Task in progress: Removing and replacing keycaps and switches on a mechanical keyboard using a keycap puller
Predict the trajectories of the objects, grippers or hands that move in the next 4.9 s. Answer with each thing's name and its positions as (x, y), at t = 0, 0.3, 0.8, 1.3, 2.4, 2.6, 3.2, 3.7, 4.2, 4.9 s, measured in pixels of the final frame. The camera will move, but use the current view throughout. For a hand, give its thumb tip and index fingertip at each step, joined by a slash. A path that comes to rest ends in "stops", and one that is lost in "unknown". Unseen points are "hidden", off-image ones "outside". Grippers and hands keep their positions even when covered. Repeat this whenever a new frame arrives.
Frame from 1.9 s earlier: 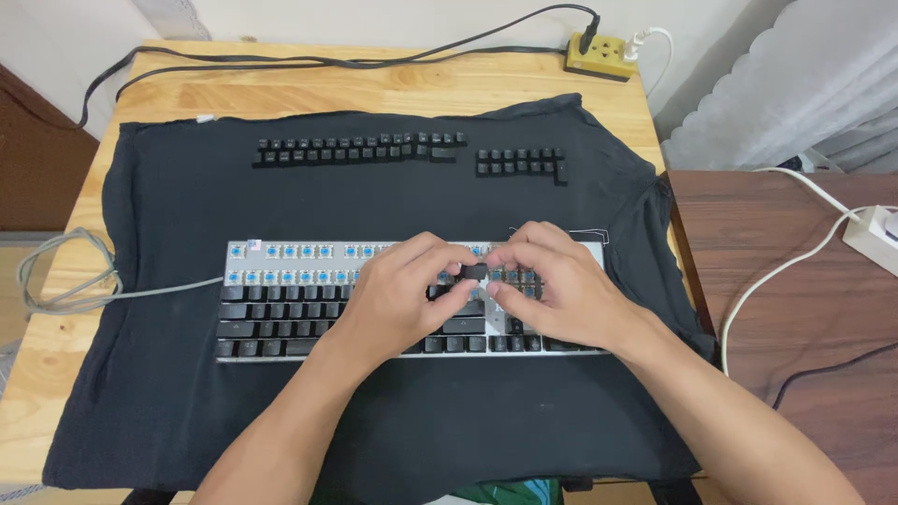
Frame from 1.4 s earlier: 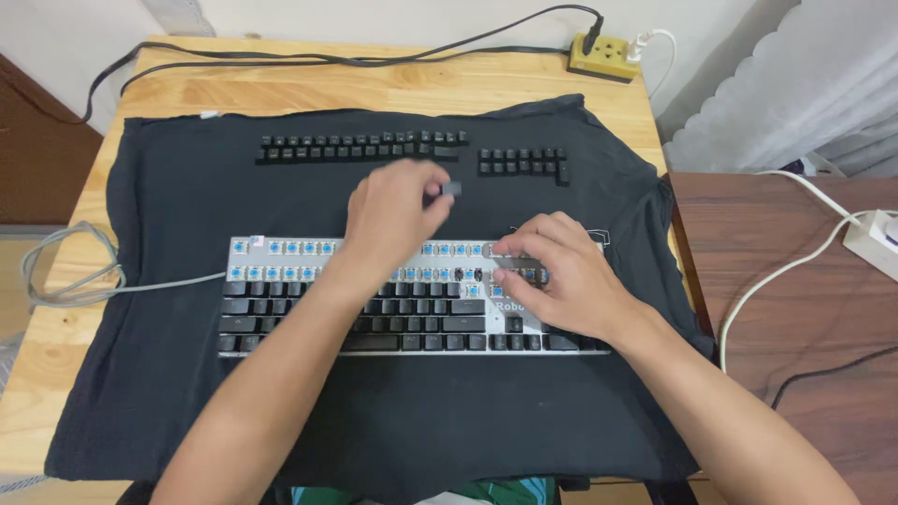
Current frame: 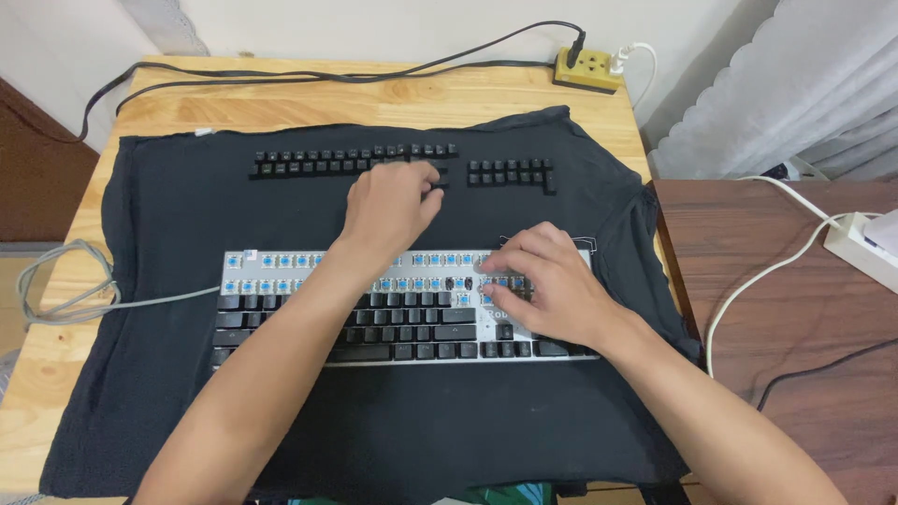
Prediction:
wire keycap puller with black handle: (526, 238) (526, 238) (526, 238) (539, 241) (559, 189) (569, 174) (430, 234) (415, 260) (448, 260) (420, 292)
left hand: (431, 193)/(431, 177) (454, 293)/(456, 290) (442, 309)/(446, 303) (444, 308)/(444, 305) (438, 304)/(445, 298) (439, 302)/(445, 297) (435, 291)/(427, 253) (425, 267)/(424, 273) (419, 272)/(420, 267) (422, 284)/(424, 278)
right hand: (488, 287)/(483, 272) (478, 298)/(472, 287) (528, 265)/(520, 248) (589, 241)/(576, 243) (578, 215)/(576, 207) (583, 213)/(578, 161) (484, 258)/(445, 229) (430, 278)/(421, 252) (456, 274)/(463, 260) (438, 299)/(425, 291)

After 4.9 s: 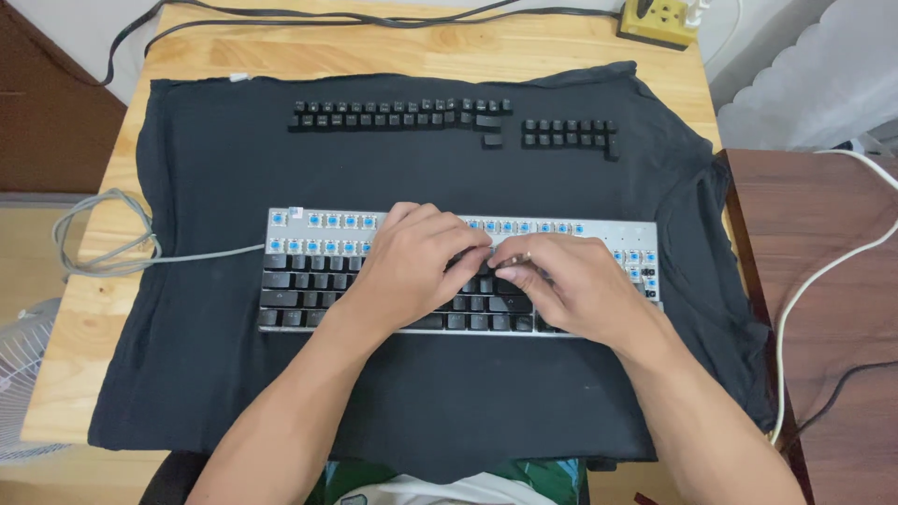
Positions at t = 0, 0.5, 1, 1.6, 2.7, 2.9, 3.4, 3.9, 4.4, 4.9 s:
wire keycap puller with black handle: (505, 261) (513, 256) (563, 234) (532, 244) (534, 213) (536, 209) (558, 197) (557, 197) (551, 205) (548, 206)
small black keycap: (500, 268) (500, 268) (524, 251) (505, 262) (515, 262) (512, 261) (490, 225) (473, 155) (475, 139) (477, 140)
left hand: (485, 252)/(485, 246) (485, 277)/(485, 260) (488, 282)/(487, 257) (504, 278)/(503, 255) (512, 268)/(522, 248) (511, 268)/(517, 251) (488, 238)/(486, 220) (462, 167)/(465, 147) (460, 144)/(462, 127) (461, 145)/(472, 135)
right hand: (506, 269)/(492, 260) (504, 259)/(494, 254) (542, 230)/(540, 230) (516, 245)/(510, 239) (519, 235)/(531, 244) (523, 233)/(529, 235) (542, 218)/(556, 225) (542, 216)/(553, 225) (534, 225)/(545, 233) (533, 224)/(547, 233)

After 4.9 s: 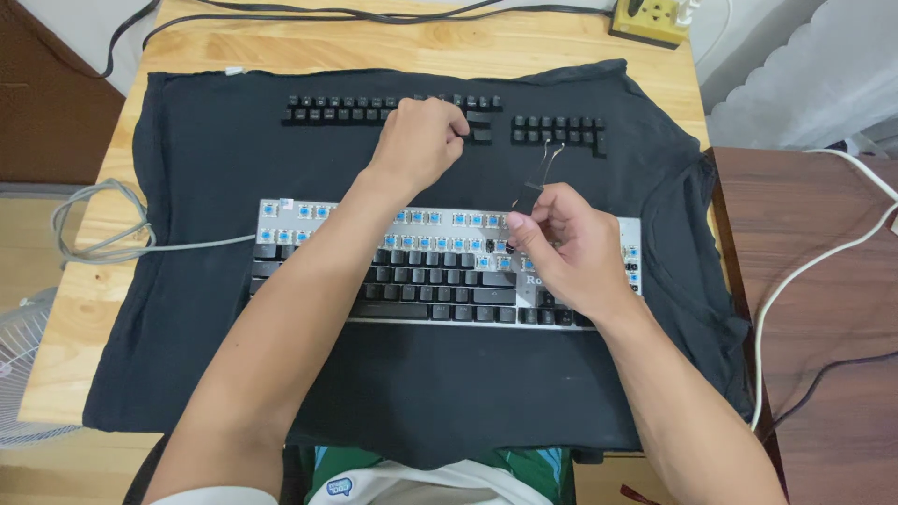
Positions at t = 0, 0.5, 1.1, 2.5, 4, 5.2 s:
wire keycap puller with black handle: (528, 199) (530, 196) (503, 226) (475, 251) (486, 240) (513, 204)
left hand: (449, 140)/(460, 130) (442, 132)/(452, 122) (446, 258)/(451, 249) (449, 260)/(451, 250) (467, 265)/(466, 225) (467, 261)/(473, 250)
right hand: (513, 217)/(526, 226) (517, 213)/(529, 194) (489, 233)/(496, 227) (466, 250)/(461, 247) (475, 244)/(472, 238) (491, 221)/(493, 226)

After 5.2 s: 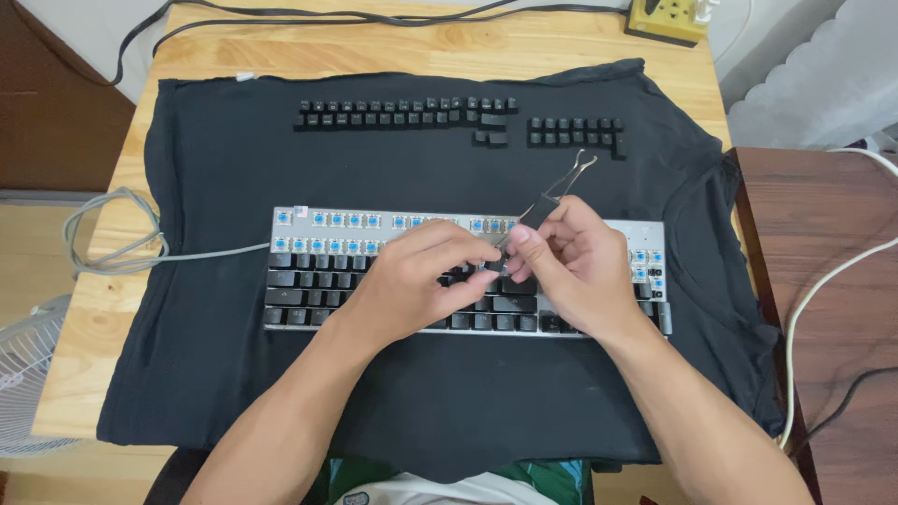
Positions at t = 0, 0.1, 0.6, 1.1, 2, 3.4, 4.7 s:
wire keycap puller with black handle: (537, 212) (541, 213) (558, 205) (555, 211) (555, 211) (505, 223) (480, 258)
small black keycap: (494, 264) (495, 266) (460, 178) (460, 139) stops
left hand: (490, 271)/(498, 260) (489, 270)/(497, 259) (454, 188)/(459, 172) (448, 143)/(450, 128) (457, 145)/(459, 126) (452, 255)/(457, 252) (459, 279)/(456, 265)
right hand: (515, 229)/(517, 234) (519, 227)/(522, 233) (530, 222)/(536, 226) (533, 226)/(537, 230) (532, 226)/(535, 221) (491, 230)/(487, 233) (472, 258)/(472, 263)

